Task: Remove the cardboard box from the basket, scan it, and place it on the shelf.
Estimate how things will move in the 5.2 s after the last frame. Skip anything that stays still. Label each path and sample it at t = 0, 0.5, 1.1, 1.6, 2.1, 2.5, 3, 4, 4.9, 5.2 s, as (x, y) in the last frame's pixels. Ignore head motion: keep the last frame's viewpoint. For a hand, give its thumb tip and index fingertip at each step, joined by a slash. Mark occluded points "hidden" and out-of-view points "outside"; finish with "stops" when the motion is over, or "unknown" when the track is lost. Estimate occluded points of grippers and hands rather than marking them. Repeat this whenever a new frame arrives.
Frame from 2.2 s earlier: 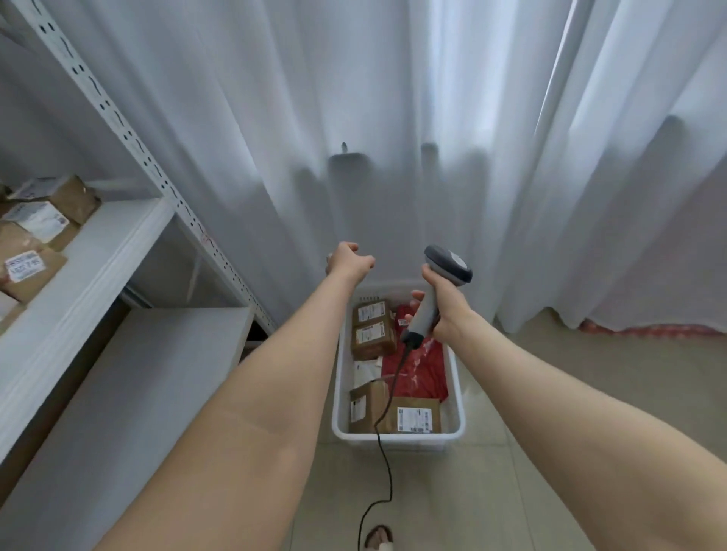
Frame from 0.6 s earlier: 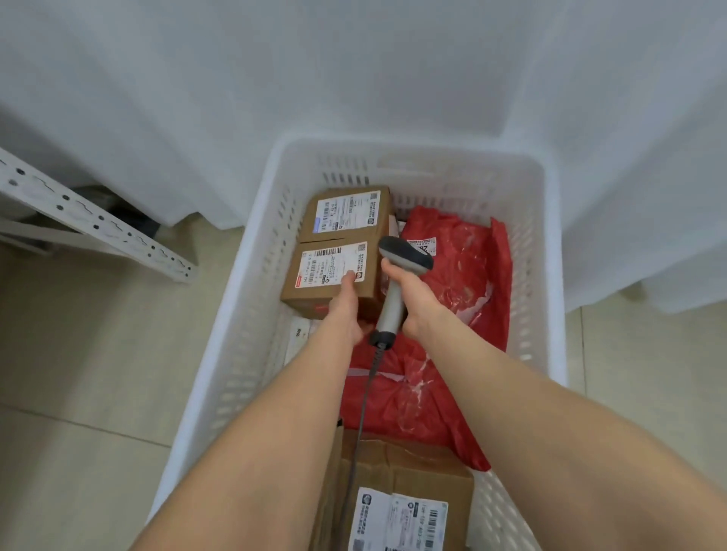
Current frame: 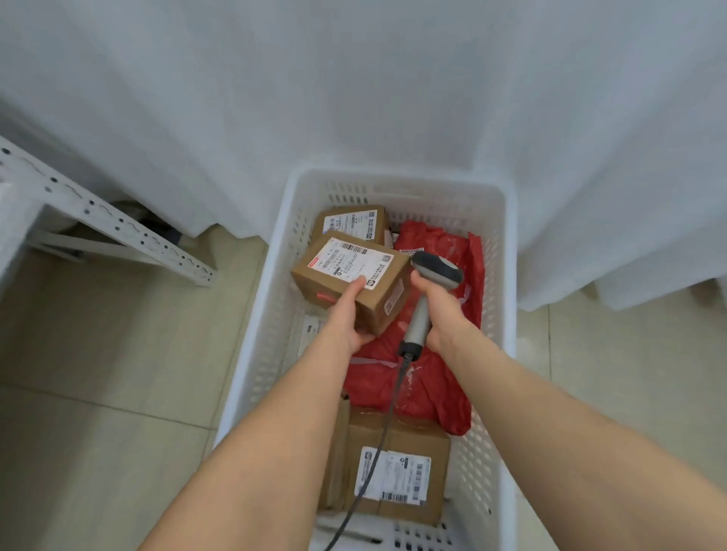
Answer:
gray corded barcode scanner: (426, 300) (563, 221) hidden hidden hidden hidden hidden hidden hidden hidden
small cardboard box with red-marked label: (352, 279) (358, 148) hidden hidden hidden hidden hidden hidden hidden hidden
left hand: (371, 279)/(368, 291) (327, 173)/(303, 128) unknown
right hand: (404, 277)/(408, 286) (482, 129)/(494, 178) unknown

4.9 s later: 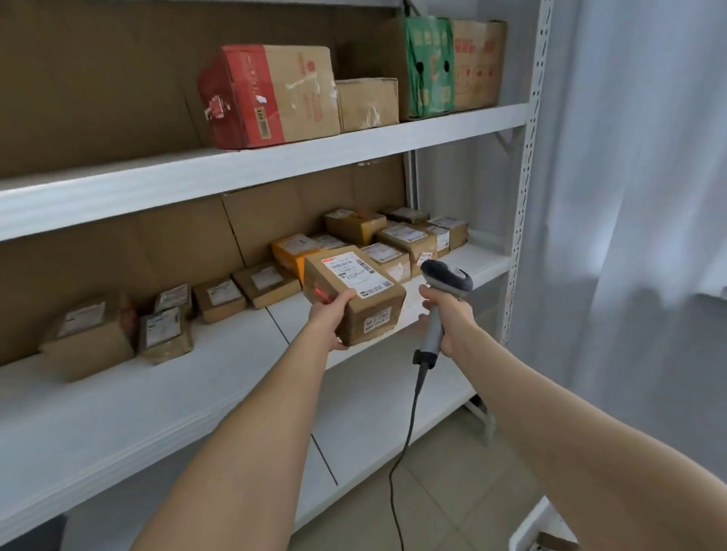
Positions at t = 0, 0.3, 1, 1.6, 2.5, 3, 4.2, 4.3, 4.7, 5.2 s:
gray corded barcode scanner: (438, 304) (407, 283) (405, 270) (450, 270) outside outside outside outside outside outside
wide flat creased cardboard box: outside outside outside outside outside outside outside outside outside (683, 476)
left hand: (356, 290)/(341, 299) (345, 277)/(334, 286) (347, 274)/(339, 267) (399, 249)/(386, 241) (680, 387)/(659, 370) (680, 467)/(675, 446) outside outside (594, 526)/(613, 522) (682, 457)/(650, 444)
right hand: (414, 290)/(425, 296) (388, 270)/(399, 276) (390, 260)/(396, 265) (433, 257)/(439, 264) outside outside outside outside outside outside

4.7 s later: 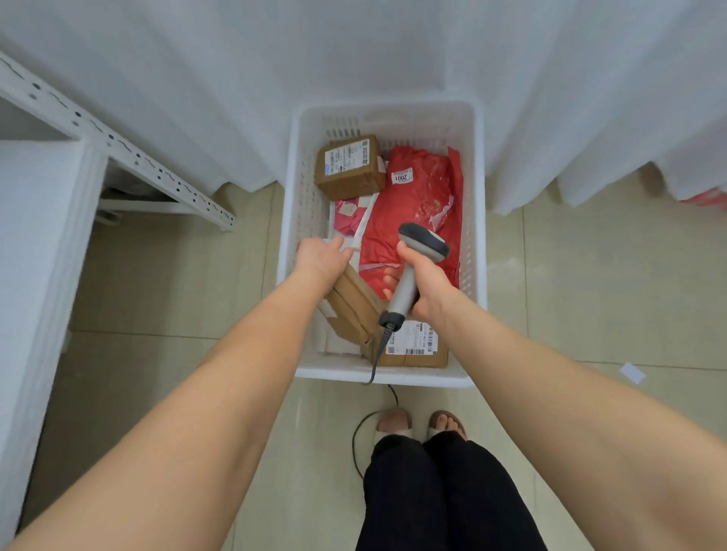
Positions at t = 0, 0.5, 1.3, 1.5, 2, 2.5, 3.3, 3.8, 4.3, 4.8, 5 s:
gray corded barcode scanner: (411, 273) (460, 125) hidden hidden hidden hidden hidden hidden hidden hidden hidden
wide flat creased cardboard box: (353, 307) (344, 149) hidden hidden hidden hidden hidden outside outside outside outside
left hand: (322, 272)/(340, 244) (301, 88)/(247, 104) unknown
right hand: (391, 247)/(390, 264) (410, 44)/(411, 93) unknown

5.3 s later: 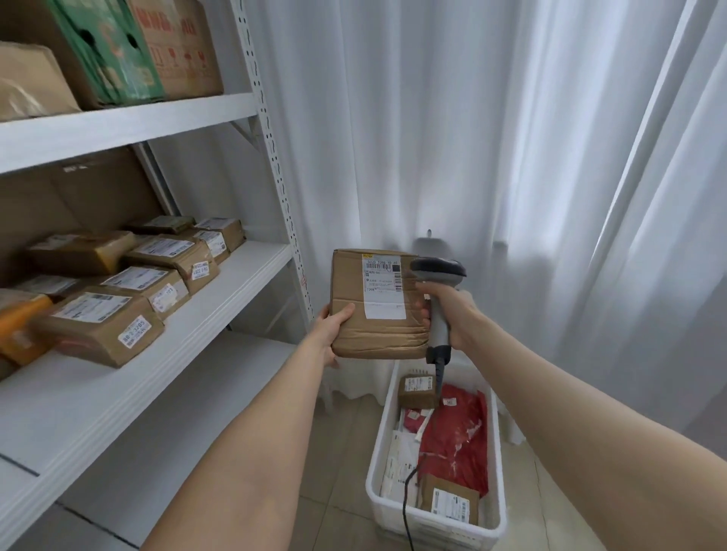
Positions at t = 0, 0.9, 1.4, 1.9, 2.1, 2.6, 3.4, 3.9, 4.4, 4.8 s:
gray corded barcode scanner: (438, 301) (211, 330) (141, 336) (133, 339) (129, 339) (186, 322) (475, 350) (508, 368) (497, 400) (479, 460)
wide flat creased cardboard box: (381, 304) (101, 336) (4, 384) (33, 383) stops
left hand: (355, 304)/(341, 308) (59, 360)/(53, 385) outside outside outside (103, 307)/(92, 298) (412, 316)/(400, 306) (453, 330)/(444, 323) (463, 383)/(455, 377) (455, 464)/(445, 459)
right hand: (414, 291)/(417, 295) (170, 322)/(198, 319) (102, 330)/(133, 327) (96, 333)/(124, 330) (92, 329)/(119, 329) (154, 311)/(166, 315) (460, 327)/(462, 336) (497, 344)/(491, 357) (485, 383)/(484, 394) (467, 441)/(468, 455)

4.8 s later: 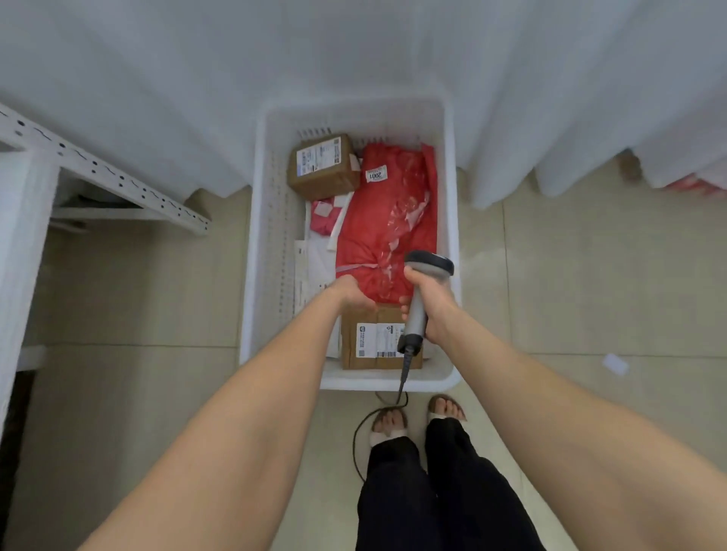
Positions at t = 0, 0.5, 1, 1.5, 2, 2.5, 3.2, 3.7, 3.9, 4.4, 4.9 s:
gray corded barcode scanner: (421, 296) (411, 306) (393, 238) outside hidden hidden hidden hidden hidden hidden hidden
taped cardboard box with white label: (381, 337) (378, 337) (330, 259) outside hidden hidden hidden hidden hidden hidden hidden
left hand: (378, 311)/(364, 296) (363, 302)/(356, 309) (304, 216)/(290, 225) unknown
right hand: (397, 271)/(402, 288) (389, 287)/(405, 298) (360, 224)/(382, 219) outside unknown

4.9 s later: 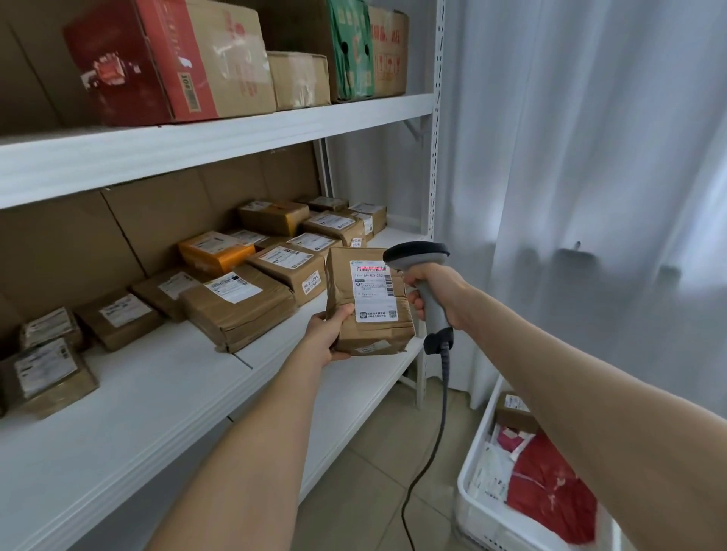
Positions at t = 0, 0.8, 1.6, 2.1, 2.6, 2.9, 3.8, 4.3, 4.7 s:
gray corded barcode scanner: (426, 287) (386, 284) (239, 297) (236, 302) (236, 305) (265, 302) (592, 405) (637, 426) (615, 399)
taped cardboard box with white label: (369, 300) (317, 276) (131, 327) (134, 343) (144, 346) (144, 346) hidden hidden hidden
left hand: (354, 306)/(337, 316) (298, 269)/(292, 300) (132, 307)/(131, 346) (135, 335)/(144, 356) (123, 336)/(111, 335) (174, 286)/(148, 270) (522, 357)/(512, 341) (566, 386)/(561, 374) (564, 380)/(557, 373)
right hand: (404, 286)/(403, 287) (362, 286)/(370, 283) (209, 293)/(237, 294) (212, 300)/(239, 300) (210, 299)/(237, 300) (239, 293)/(256, 292) (586, 373)/(570, 386) (627, 398)/(617, 409) (606, 376)/(601, 389)

